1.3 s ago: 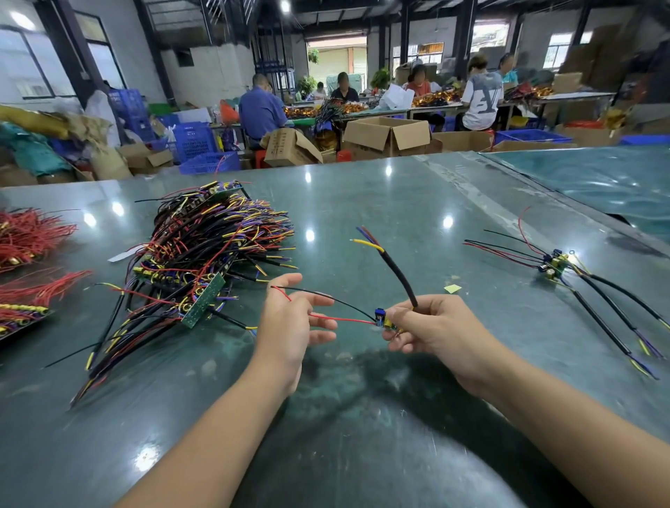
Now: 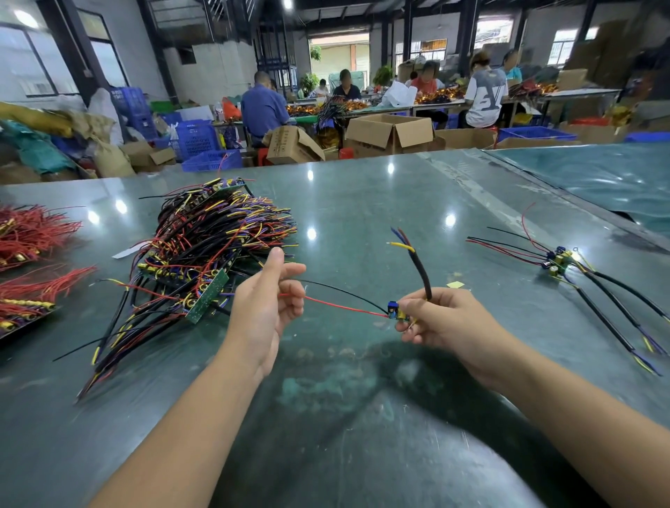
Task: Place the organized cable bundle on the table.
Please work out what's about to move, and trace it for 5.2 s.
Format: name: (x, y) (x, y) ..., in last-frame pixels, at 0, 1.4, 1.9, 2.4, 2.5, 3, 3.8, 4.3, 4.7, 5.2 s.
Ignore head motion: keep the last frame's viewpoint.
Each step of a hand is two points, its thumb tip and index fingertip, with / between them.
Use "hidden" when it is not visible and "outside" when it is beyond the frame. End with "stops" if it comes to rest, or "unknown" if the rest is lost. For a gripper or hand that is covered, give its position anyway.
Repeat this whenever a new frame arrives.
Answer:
small circuit board with black cable and red and black leads: (398, 313) (411, 300) (423, 303) (430, 322) (431, 315) (430, 318) (387, 302) (378, 308) (340, 300) (344, 305)
left hand: (276, 247)/(305, 267) (311, 286)/(317, 278) (329, 318)/(330, 316) (336, 329)/(338, 333) (336, 323)/(338, 328) (334, 331)/(336, 336) (368, 301)/(386, 297) (374, 307)/(378, 288) (340, 293)/(350, 290) (362, 306)/(365, 299)
right hand: (400, 304)/(395, 314) (406, 292)/(406, 303) (418, 302)/(422, 308) (431, 328)/(434, 328) (427, 322)/(432, 320) (432, 323)/(435, 323) (390, 305)/(388, 307) (385, 300)/(385, 305) (403, 281)/(400, 274) (394, 295)/(384, 290)

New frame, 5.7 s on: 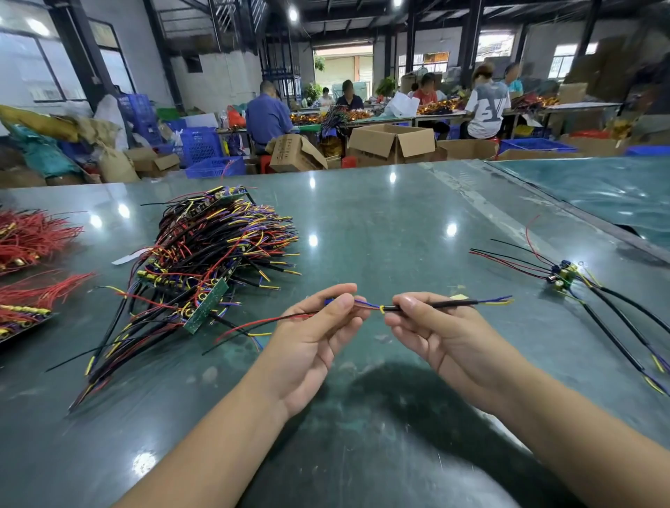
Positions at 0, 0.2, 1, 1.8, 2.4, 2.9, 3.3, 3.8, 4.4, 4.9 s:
small circuit board with black cable and red and black leads: (340, 304) (349, 303) (337, 325) (342, 324) (341, 324) (304, 307) (279, 294) (270, 283) (292, 307) (308, 311)
left hand: (350, 300)/(359, 287) (349, 302)/(358, 289) (370, 329)/(354, 321) (372, 323)/(366, 315) (373, 325)/(366, 312) (329, 300)/(324, 294) (303, 283)/(298, 276) (298, 278)/(292, 270) (314, 310)/(316, 297) (328, 315)/(336, 301)
right hand: (406, 299)/(395, 300) (418, 290)/(408, 288) (371, 331)/(377, 331) (376, 329)/(390, 333) (391, 330)/(394, 323) (451, 278)/(424, 273) (419, 296)/(415, 296) (391, 328)/(400, 345) (431, 352)/(442, 370) (464, 335)/(495, 350)

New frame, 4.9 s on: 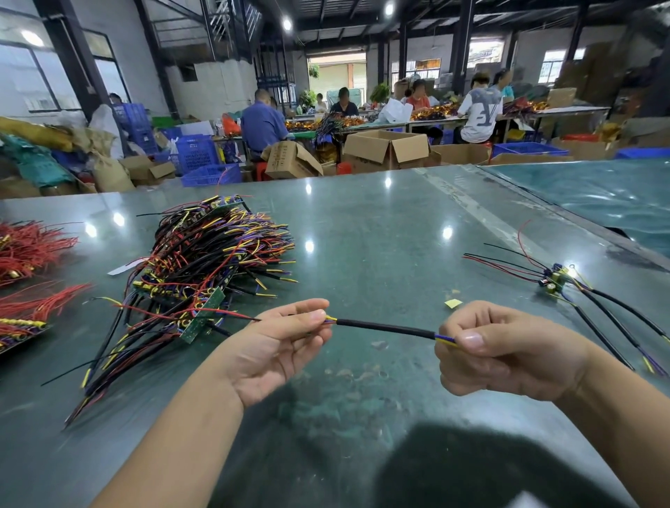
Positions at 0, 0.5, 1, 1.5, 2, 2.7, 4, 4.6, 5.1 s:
small circuit board with black cable and red and black leads: (304, 319) (308, 312) (303, 312) (324, 326) (323, 325) (320, 318) (317, 323) (339, 335) (362, 323)
left hand: (324, 323)/(332, 309) (327, 316)/(326, 298) (321, 311)/(321, 300) (344, 321)/(344, 315) (336, 311)/(342, 316) (330, 306)/(332, 306) (341, 312)/(341, 312) (369, 339)/(372, 333) (340, 303)/(360, 311)
right hand: (457, 341)/(489, 355) (478, 336)/(499, 339) (442, 321)/(475, 333) (390, 323)/(383, 328) (368, 332)/(409, 356) (381, 339)/(419, 345) (364, 337)/(367, 323) (374, 332)/(402, 358) (381, 324)/(395, 354)

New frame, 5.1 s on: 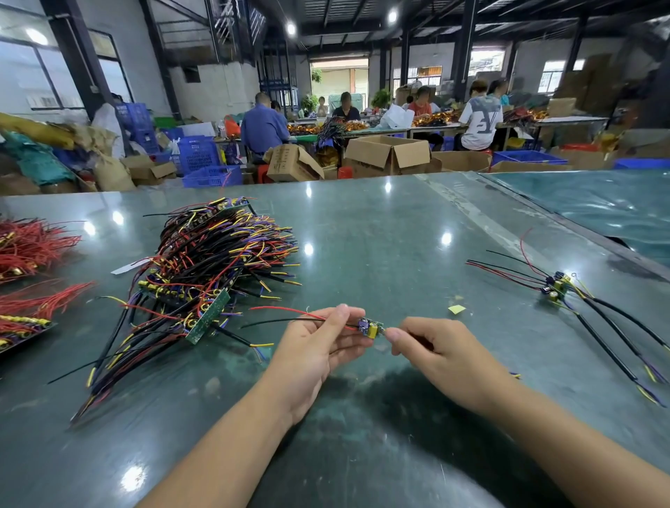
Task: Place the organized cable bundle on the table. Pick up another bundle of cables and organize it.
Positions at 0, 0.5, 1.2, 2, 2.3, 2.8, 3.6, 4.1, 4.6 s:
small circuit board with black cable and red and black leads: (370, 328) (382, 315) (390, 321) (521, 274) (515, 289) (539, 291) stops
green circuit board strip with bundle of cables: (208, 316) (208, 316) (208, 316) (208, 316) (208, 316) (208, 316) (211, 317) (350, 316) (383, 301)
left hand: (346, 308)/(366, 316) (318, 291)/(350, 306) (302, 292)/(322, 299) (307, 312)/(311, 289) (308, 315)/(315, 297) (298, 321)/(310, 304) (214, 324)/(211, 270) (354, 341)/(385, 338) (378, 320)/(364, 331)
right hand: (386, 329)/(399, 359) (400, 316)/(421, 340) (399, 322)/(430, 346) (538, 294)/(533, 311) (550, 318)/(544, 304) (571, 322)/(571, 311) (449, 324)/(433, 326) (392, 309)/(367, 324) (390, 330)/(386, 304)

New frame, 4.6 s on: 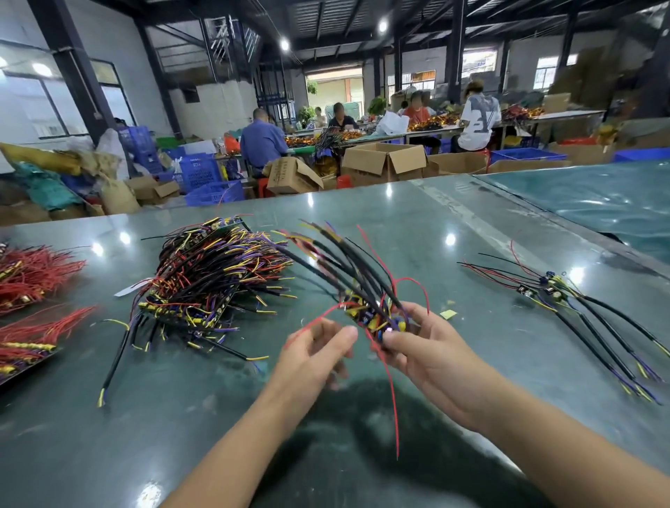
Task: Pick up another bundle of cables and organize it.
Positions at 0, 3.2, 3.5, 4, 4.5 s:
green circuit board strip with bundle of cables: (368, 312) (324, 349) (242, 327) (221, 316) (218, 327)
small circuit board with black cable and curled red lead: hidden (384, 342) (394, 340) (405, 335) (386, 382)
small circuit board with black cable and red and black leads: hidden (372, 336) (389, 323) (395, 319) (370, 370)
left hand: (364, 331)/(353, 343) (354, 349)/(376, 339) (270, 304)/(276, 308) (240, 289)/(288, 292) (366, 344)/(383, 347)
right hand: (380, 340)/(374, 314) (389, 345)/(373, 339) (395, 331)/(385, 324) (398, 322)/(387, 328) (367, 364)/(369, 362)

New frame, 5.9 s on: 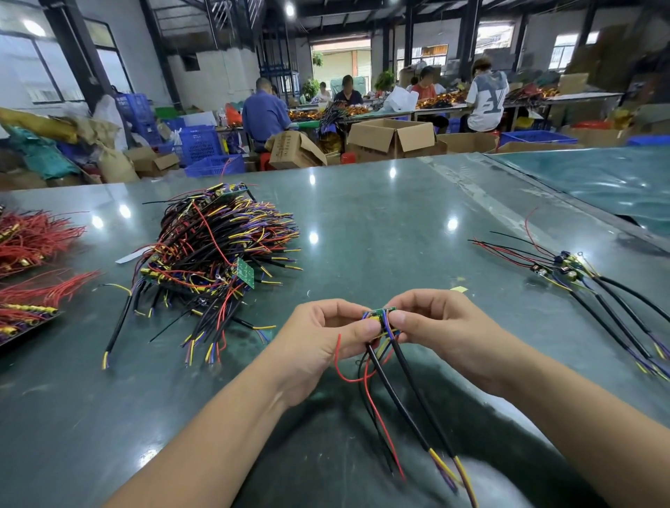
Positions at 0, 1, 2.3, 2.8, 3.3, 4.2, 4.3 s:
small circuit board with black cable and curled red lead: (388, 320) (388, 331) (421, 294) (418, 313) (397, 335) (388, 321) (389, 321)
small circuit board with black cable and red and black leads: (373, 322) (372, 333) (217, 280) (229, 288) (243, 297) stops
left hand: (379, 331)/(376, 322) (380, 341)/(382, 331) (224, 280)/(205, 266) (321, 288)/(335, 274) (373, 322)/(386, 311) (343, 289)/(351, 294) (344, 291)/(352, 295)
right hand: (390, 319)/(380, 323) (390, 328)/(375, 326) (426, 296)/(411, 281) (409, 302)/(401, 311) (388, 322)/(375, 330) (394, 335)/(379, 304) (395, 337)/(375, 314)

